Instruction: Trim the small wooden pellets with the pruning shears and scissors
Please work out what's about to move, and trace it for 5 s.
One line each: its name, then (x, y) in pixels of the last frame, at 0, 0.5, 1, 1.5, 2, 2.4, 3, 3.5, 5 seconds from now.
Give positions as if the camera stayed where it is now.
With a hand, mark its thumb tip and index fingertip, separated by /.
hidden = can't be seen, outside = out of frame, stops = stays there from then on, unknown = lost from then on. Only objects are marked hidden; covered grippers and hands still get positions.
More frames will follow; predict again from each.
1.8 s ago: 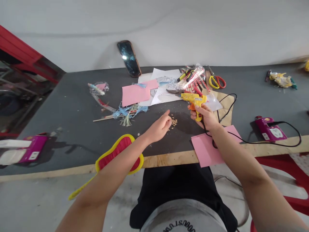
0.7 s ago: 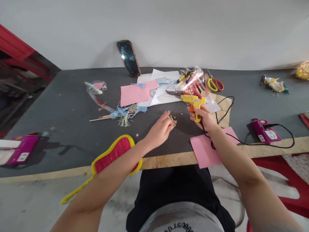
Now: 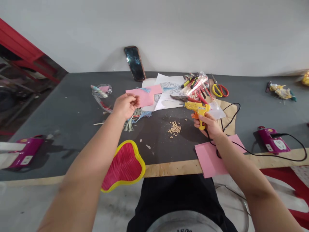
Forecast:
yellow hot glue gun: (199, 110) (198, 109) (198, 110) (198, 111) (194, 113) (191, 115) (191, 117) (192, 116) (196, 116)
pink paper sheet with a cut-out corner: (143, 97) (140, 96) (144, 93) (141, 109) stops
left hand: (138, 99)/(135, 97) (150, 104)/(148, 106) (135, 89)/(136, 90) (154, 117)/(153, 118) (163, 121)/(166, 114) (162, 118)/(166, 118) (166, 120)/(164, 120) stops
right hand: (199, 115)/(197, 114) (198, 115)/(196, 114) (198, 116)/(197, 115) (196, 117)/(195, 115) (194, 119)/(192, 118) (192, 121)/(189, 120) (193, 121)/(188, 127) (193, 120)/(187, 127) (218, 109)/(190, 113)

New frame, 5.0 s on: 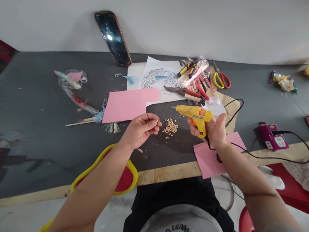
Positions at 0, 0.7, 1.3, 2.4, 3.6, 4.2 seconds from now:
yellow hot glue gun: (197, 116) (197, 119) (191, 122) stops
right hand: (227, 110)/(190, 111) (223, 113)/(188, 117) (192, 130)/(189, 129) (191, 130)/(192, 136) (192, 128)/(183, 123) (191, 129)/(185, 124)

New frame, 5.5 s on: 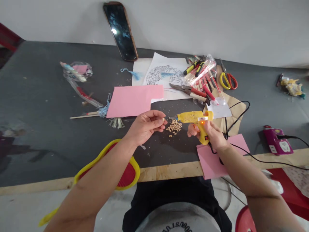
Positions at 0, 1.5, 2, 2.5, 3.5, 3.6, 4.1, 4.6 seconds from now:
yellow hot glue gun: (199, 119) (199, 122) (258, 110) (268, 124) (266, 100) (267, 98) (267, 108) (248, 111)
brown paper sheet: (233, 113) (233, 113) (233, 113) (233, 113) (233, 113) (233, 113) (233, 113) (227, 120)
small white paper: (219, 108) (219, 108) (219, 108) (219, 108) (219, 108) (219, 108) (219, 108) (225, 114)
small wooden pellet: (165, 119) (164, 120) (163, 120) (168, 126) hidden hidden hidden hidden
left hand: (166, 122)/(165, 118) (166, 123)/(164, 118) (165, 123)/(164, 117) (170, 128)/(168, 122) (184, 140)/(184, 139) (191, 141)/(192, 142) (211, 114)/(210, 117) (221, 122)/(221, 123)
right hand: (207, 119)/(195, 131) (227, 112)/(192, 119) (271, 116)/(249, 110) (282, 128)/(264, 124) (271, 95)/(265, 100) (269, 96)/(265, 100) (274, 113)/(263, 110) (254, 114)/(246, 112)

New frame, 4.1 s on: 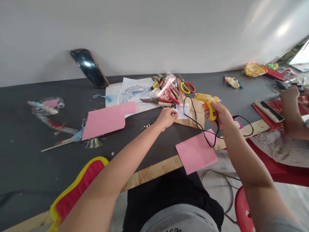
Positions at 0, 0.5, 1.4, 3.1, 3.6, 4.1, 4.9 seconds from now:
yellow hot glue gun: (208, 101) (201, 106) (201, 103) (185, 105) (186, 106) (185, 107) (177, 110)
brown paper sheet: (193, 115) (190, 117) (123, 94) (118, 105) stops
small white paper: (182, 111) (185, 112) (110, 99) hidden (137, 94) stops
left hand: (177, 115)/(177, 118) (186, 119)/(185, 120) (114, 110)/(112, 112) unknown
right hand: (210, 103)/(207, 103) (204, 107)/(201, 107) (206, 105)/(202, 104) (188, 107)/(187, 106) (189, 108)/(188, 107) (187, 108)/(187, 108) (164, 87)/(166, 82)

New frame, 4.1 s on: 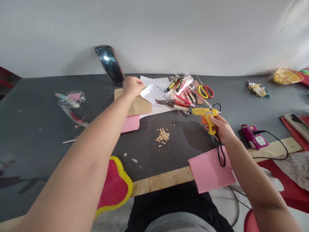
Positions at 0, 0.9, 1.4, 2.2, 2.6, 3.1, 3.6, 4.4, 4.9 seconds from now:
yellow hot glue gun: (207, 115) (200, 117) stops
small white paper: (153, 94) (153, 94) (153, 94) (153, 94) (153, 94) (149, 94) (134, 85) (124, 154) (124, 150)
yellow and black snips: (175, 83) (175, 83) (160, 86) (132, 92) (130, 100) stops
left hand: (143, 86)/(141, 86) (144, 124)/(146, 127) (139, 121)/(141, 123) (136, 123)/(139, 125) (133, 122)/(137, 124) (135, 123)/(137, 123) (94, 113)/(97, 114) (122, 142)/(120, 141) (150, 134)/(148, 131)
right hand: (208, 116)/(206, 115) (183, 89)/(185, 83) unknown

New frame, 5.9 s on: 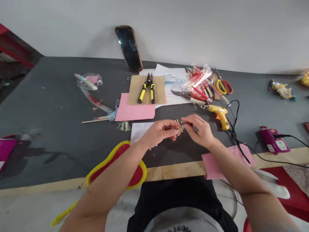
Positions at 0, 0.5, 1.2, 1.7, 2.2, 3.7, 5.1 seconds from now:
yellow hot glue gun: (220, 113) (220, 113) (220, 113) (218, 112) (239, 102) (195, 121) (196, 119)
small wooden pellet: (179, 131) (177, 130) (175, 124) (173, 123) (172, 123) (169, 118) (169, 118)
left hand: (179, 131)/(179, 127) (180, 131)/(175, 123) (176, 127)/(176, 123) (175, 124)/(174, 122) (174, 124)/(172, 122) (171, 118)/(168, 117) (171, 118)/(168, 118)
right hand: (186, 124)/(180, 120) (179, 130)/(177, 133) (187, 120)/(183, 119) (221, 118)/(226, 116) (223, 116)/(222, 107) (197, 127)/(192, 133) (200, 125)/(195, 134)

